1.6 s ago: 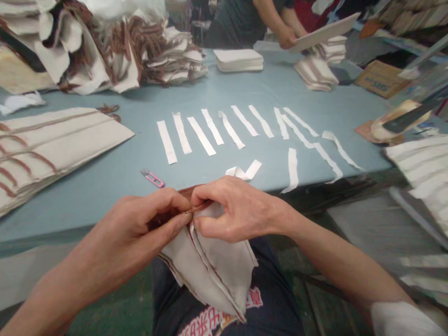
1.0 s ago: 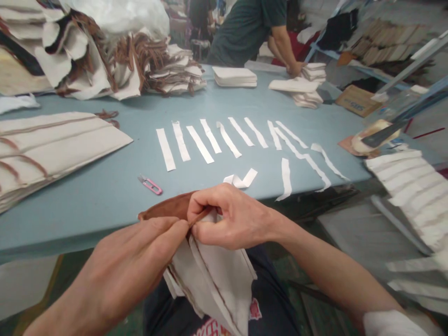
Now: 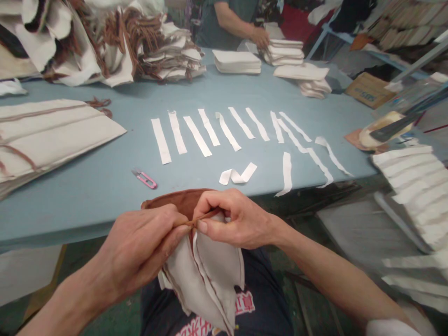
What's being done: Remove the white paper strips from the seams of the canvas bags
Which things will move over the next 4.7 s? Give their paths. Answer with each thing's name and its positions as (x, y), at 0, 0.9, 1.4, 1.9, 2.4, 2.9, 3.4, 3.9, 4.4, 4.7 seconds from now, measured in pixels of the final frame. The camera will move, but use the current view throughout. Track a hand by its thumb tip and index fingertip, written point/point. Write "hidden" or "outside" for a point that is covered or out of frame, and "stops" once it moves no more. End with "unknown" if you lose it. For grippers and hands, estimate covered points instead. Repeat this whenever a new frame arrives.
cream canvas bag with brown trim: (202, 261) (196, 266) (213, 252) (203, 256) (205, 270) (204, 261) (198, 272) (191, 281) (192, 280) (189, 262)
left hand: (182, 231)/(183, 244) (155, 210)/(168, 249) (189, 241)/(195, 246) (192, 253)/(192, 264) (197, 236)/(193, 257) (188, 229)/(197, 231) (185, 224)/(179, 247) (190, 250)/(177, 266) (167, 241)/(167, 260) (161, 232)/(171, 238)
right hand: (195, 229)/(200, 230) (224, 222)/(238, 234) (236, 197)/(237, 209) (218, 259)/(224, 246) (203, 244)/(214, 240) (209, 224)/(212, 233) (192, 235)/(206, 234) (195, 251)/(202, 254) (188, 242)/(194, 239) (182, 233)/(195, 238)

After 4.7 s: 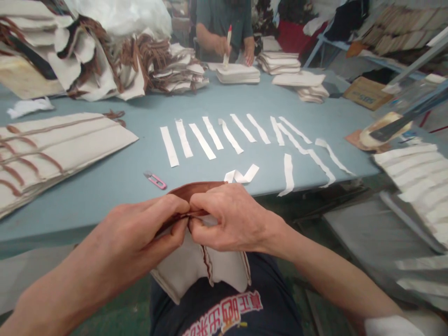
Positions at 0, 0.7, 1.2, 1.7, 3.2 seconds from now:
cream canvas bag with brown trim: (200, 245) (207, 250) (205, 254) (203, 256) (186, 275)
left hand: (176, 218)/(185, 224) (174, 224)/(185, 226) (175, 228)/(182, 220) (189, 232)/(186, 249) (164, 197)/(179, 248)
right hand: (194, 220)/(205, 225) (189, 219)/(199, 225) (201, 227)/(207, 234) (210, 231)/(211, 242) (202, 235)/(226, 243)

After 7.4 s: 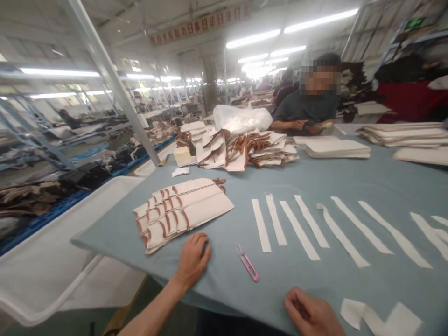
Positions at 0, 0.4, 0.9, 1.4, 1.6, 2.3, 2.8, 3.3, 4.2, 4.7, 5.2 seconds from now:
cream canvas bag with brown trim: (192, 218) (192, 218) (192, 218) (190, 226) (186, 226) (192, 142) hidden outside outside outside outside
left hand: (211, 246)/(210, 243) (210, 240)/(206, 227) (203, 224)/(201, 212) (197, 226)/(194, 221) (193, 227)/(189, 225) (193, 233)/(187, 223) (195, 244)/(204, 240) outside outside outside outside
right hand: (283, 299)/(292, 317) (280, 289)/(286, 294) (282, 287)/(289, 300) (279, 288)/(280, 292) (219, 244)/(215, 224) (205, 122)/(211, 129) unknown

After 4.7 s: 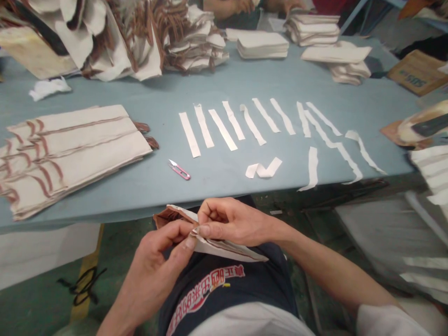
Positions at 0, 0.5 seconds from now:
right hand: (189, 242)/(204, 230) (195, 229)/(205, 228)

